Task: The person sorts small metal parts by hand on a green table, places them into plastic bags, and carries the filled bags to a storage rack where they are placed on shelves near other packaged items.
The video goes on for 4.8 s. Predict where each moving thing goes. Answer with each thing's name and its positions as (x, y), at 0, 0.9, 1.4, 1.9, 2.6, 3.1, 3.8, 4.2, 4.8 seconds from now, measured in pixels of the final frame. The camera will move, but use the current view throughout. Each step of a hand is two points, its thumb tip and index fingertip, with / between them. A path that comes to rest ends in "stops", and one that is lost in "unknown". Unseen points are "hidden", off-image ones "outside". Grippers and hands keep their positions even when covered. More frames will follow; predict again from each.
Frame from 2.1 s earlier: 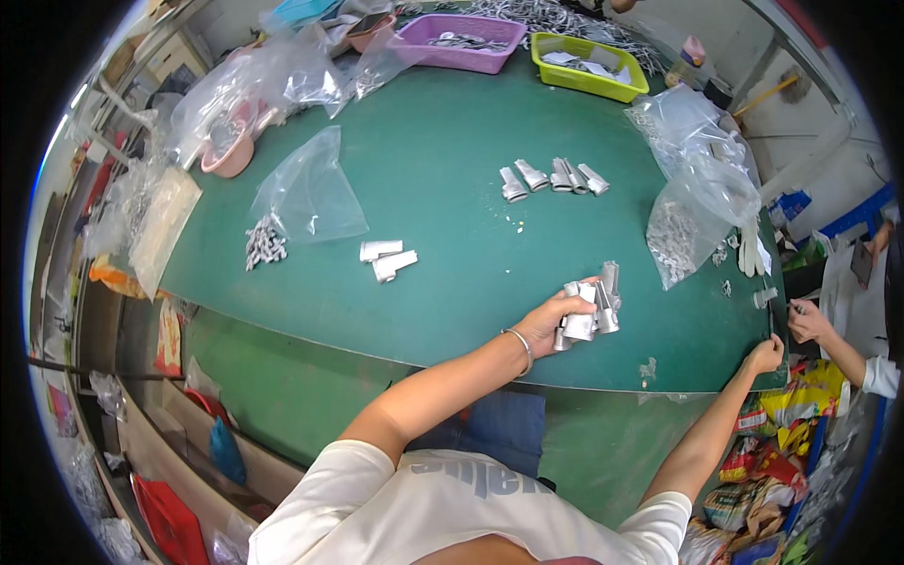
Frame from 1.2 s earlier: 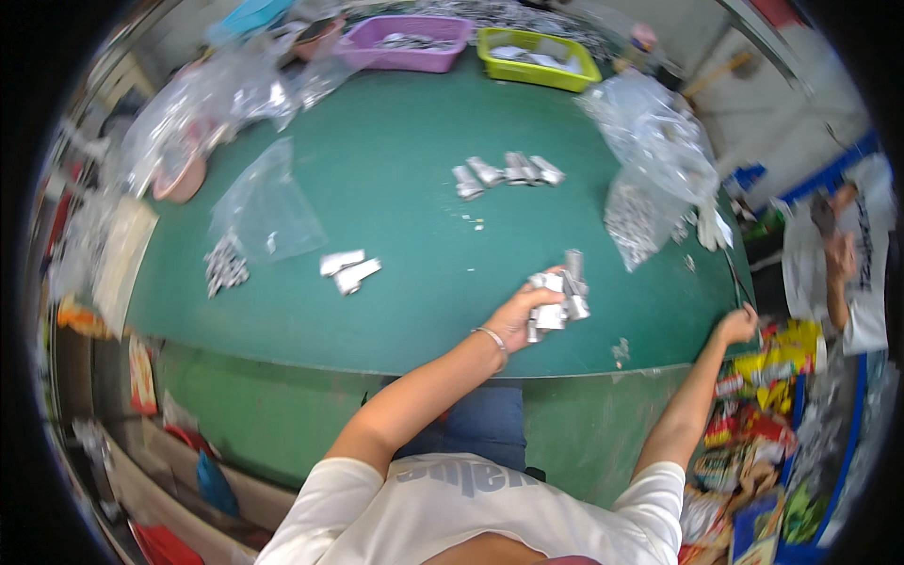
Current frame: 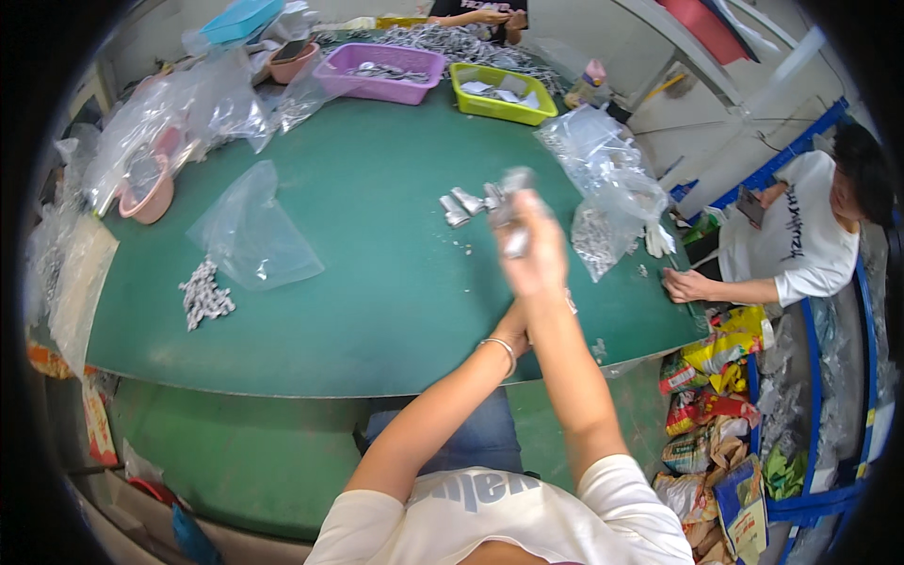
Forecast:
large bunch of silver metal parts: (546, 298) (541, 303) (544, 304) (546, 305) (546, 305) (547, 316) (511, 298) (504, 273) (501, 288)
small bunch of silver metal parts: (513, 215) (658, 314) (658, 317) (649, 308) (656, 303) stops
cluster of silver metal parts: (472, 203) (472, 203) (472, 203) (472, 203) (475, 206) (443, 209) (453, 208) stops
left hand: (555, 297)/(561, 280) (541, 296)/(544, 290) (545, 299)/(546, 285) (548, 301)/(548, 281) (550, 301)/(550, 281) (553, 301)/(556, 287) (516, 289)/(520, 279) (519, 280)/(511, 256) (518, 302)/(507, 262)
right hand: (526, 197)/(519, 192) (664, 318)/(664, 304) (662, 316)/(660, 306) (638, 305)/(664, 305) (478, 213)/(494, 188) (439, 229)/(451, 189) (540, 294)/(565, 270) (522, 267)/(518, 261) (516, 276)/(510, 274)

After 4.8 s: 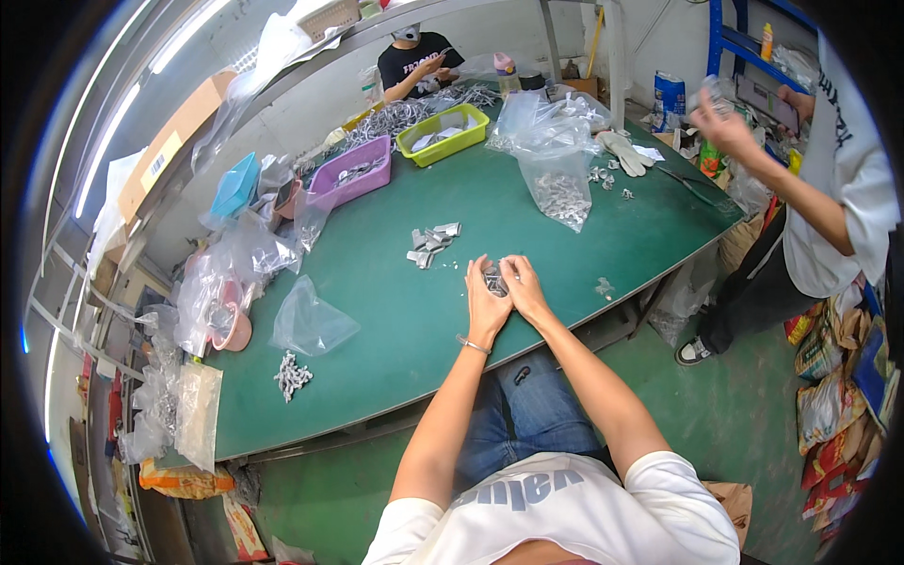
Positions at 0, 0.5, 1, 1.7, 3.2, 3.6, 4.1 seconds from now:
large bunch of silver metal parts: (496, 280) (497, 272) (476, 266) (470, 267) (385, 354) (366, 354) (346, 320)
left hand: (514, 284)/(487, 258) (514, 285)/(475, 245) (495, 265)/(463, 247) (462, 263)/(467, 257) (362, 350)/(366, 338) (341, 353)/(345, 339) (321, 316)/(324, 314)
right hand: (501, 264)/(502, 266) (486, 286)/(510, 242) (483, 266)/(491, 242) (470, 259)/(479, 241) (363, 314)/(351, 299) (358, 309)/(354, 305) (369, 317)/(367, 316)

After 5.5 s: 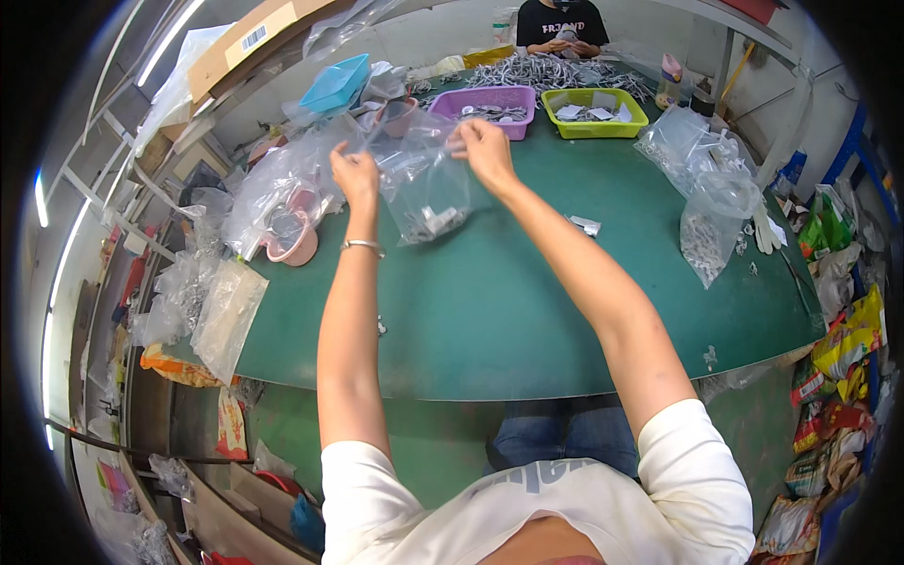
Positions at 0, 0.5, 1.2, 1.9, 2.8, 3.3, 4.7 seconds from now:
cluster of silver metal parts: (583, 226) (554, 236) (545, 248) (554, 253) (607, 281) (618, 231) (638, 166)
clear plastic bag: (422, 181) (460, 208) stops
left hand: (364, 158)/(348, 148) (504, 275)/(482, 253) (524, 239)/(536, 220) (538, 288)/(544, 247) (596, 283)/(591, 263) (609, 240)/(608, 235) (627, 151)/(600, 141)
right hand: (458, 130)/(450, 138) (548, 254)/(567, 219) (554, 262)/(565, 238) (566, 250)/(578, 237) (634, 261)/(616, 253) (632, 221)/(616, 206) (658, 149)/(635, 147)

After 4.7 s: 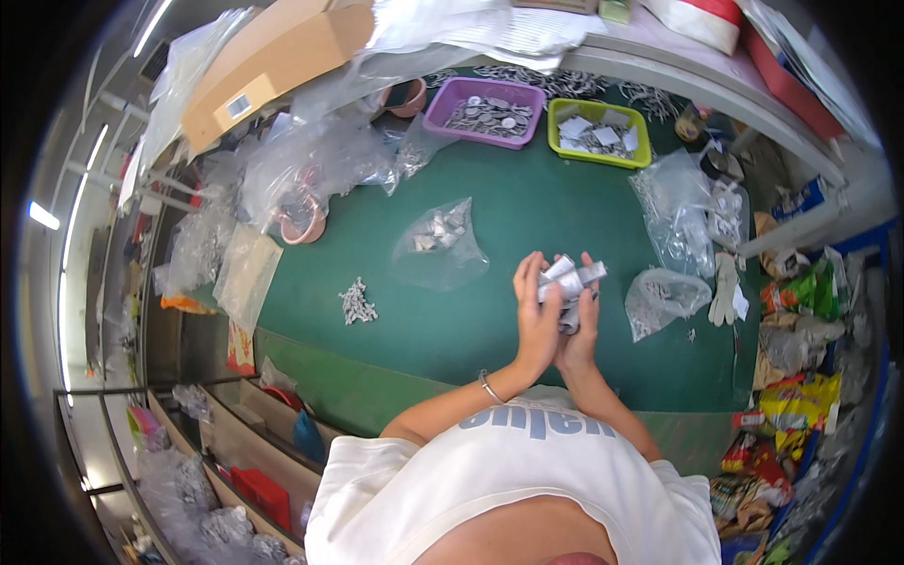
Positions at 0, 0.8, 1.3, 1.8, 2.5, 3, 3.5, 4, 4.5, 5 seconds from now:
large bunch of silver metal parts: (438, 232) (438, 232) (478, 258) hidden hidden hidden hidden hidden hidden outside
cluster of silver metal parts: (568, 290) (585, 367) (603, 415) (626, 452) (651, 539) outside outside outside outside outside
clear plastic bag: (439, 246) (441, 234) (467, 245) (607, 439) (696, 535) (721, 562) outside outside outside outside
left hand: (555, 287)/(546, 256) (449, 257)/(436, 213) (442, 255)/(445, 247) (603, 437)/(606, 434) (733, 495)/(733, 493) (719, 557)/(715, 559) outside outside (688, 564)/outside outside
right hand: (588, 285)/(583, 258) (596, 346)/(587, 341) (622, 403)/(615, 396) (645, 444)/(640, 436) (657, 547)/(659, 541) outside/(709, 564) outside outside outside outside

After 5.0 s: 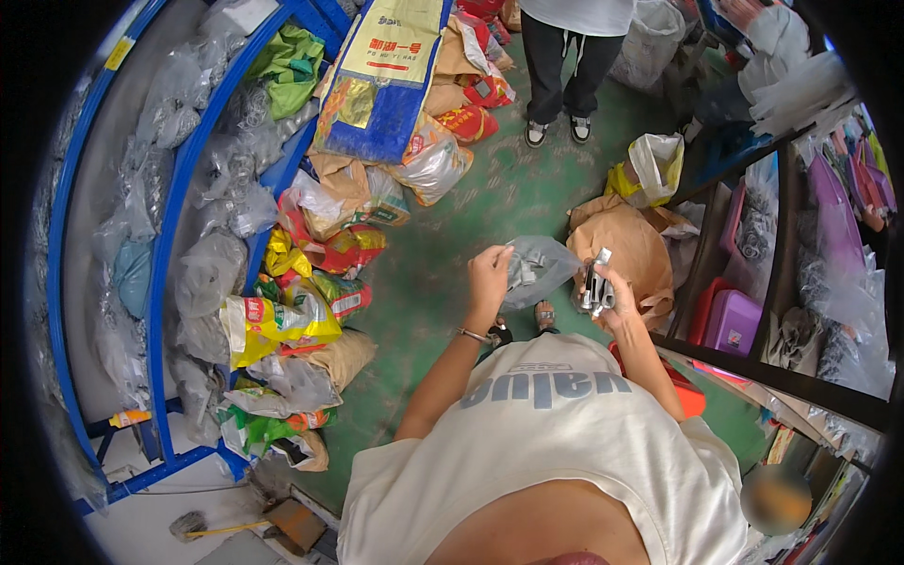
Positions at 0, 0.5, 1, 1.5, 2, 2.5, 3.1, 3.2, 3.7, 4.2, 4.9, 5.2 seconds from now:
large bunch of silver metal parts: (524, 268) (522, 258) (538, 252) (549, 266) (549, 290) (488, 375) (470, 557) (476, 554) (482, 543) stops
cluster of silver metal parts: (595, 287) (596, 297) (614, 297) (582, 305) (592, 311) (540, 396) (456, 564) (461, 562) (513, 521) (584, 452) (597, 386) (581, 407)
clear plastic bag: (535, 270) (537, 265) (559, 257) (567, 274) (561, 287) (495, 394) outside (473, 564) (467, 560) stops
left hand: (507, 250)/(504, 252) (519, 236)/(519, 232) (546, 228)/(545, 223) (561, 241)/(557, 235) (524, 265)/(521, 266) (462, 442)/(462, 439) outside outside (514, 546)/(508, 527) (615, 462)/(551, 442) (604, 399)/(565, 353) (601, 413)/(540, 403)
right hand: (598, 265)/(587, 263) (593, 281)/(584, 275) (609, 290)/(607, 262) (578, 319)/(580, 289) (586, 327)/(589, 304) (544, 414)/(531, 395) outside/(445, 563) outside/(447, 562) (496, 523)/(486, 525) (582, 459)/(559, 441) (650, 303)/(620, 313) (599, 406)/(574, 376)

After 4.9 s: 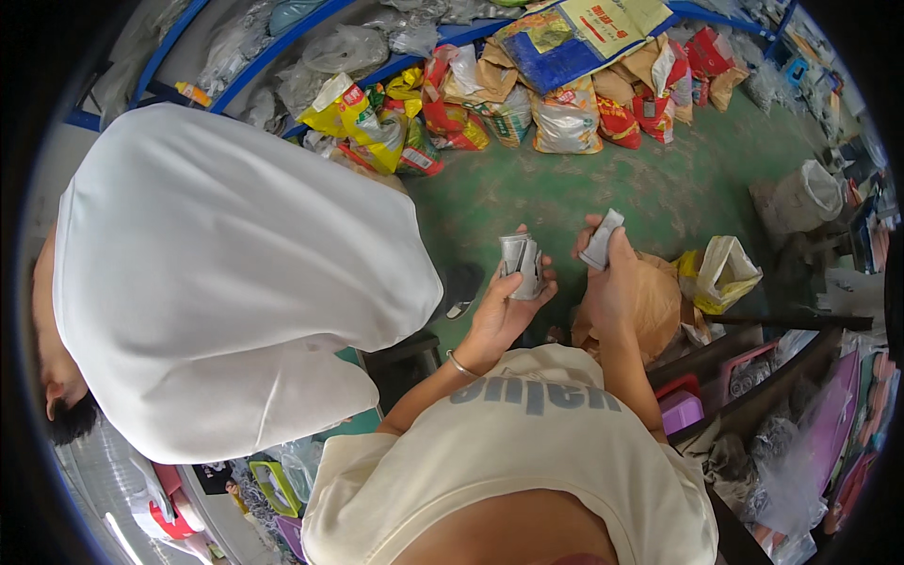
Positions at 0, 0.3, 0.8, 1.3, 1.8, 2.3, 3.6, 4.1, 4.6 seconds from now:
cluster of silver metal parts: (525, 264) (498, 264) (469, 270) (451, 308) (435, 342) (382, 426) (368, 478) stops
left hand: (520, 274)/(526, 230) (508, 284)/(473, 232) (455, 281)/(431, 244) (451, 322)/(404, 290) (449, 361)/(405, 347) (408, 441)/(360, 444) outside outside outside
right hand: (619, 230)/(590, 220) (512, 269)/(515, 240) (491, 272)/(491, 247) (450, 313)/(455, 279) (437, 352)/(431, 329) (378, 425)/(377, 427) (362, 479)/(363, 477) (359, 482)/(359, 479) (366, 478)/(367, 477)

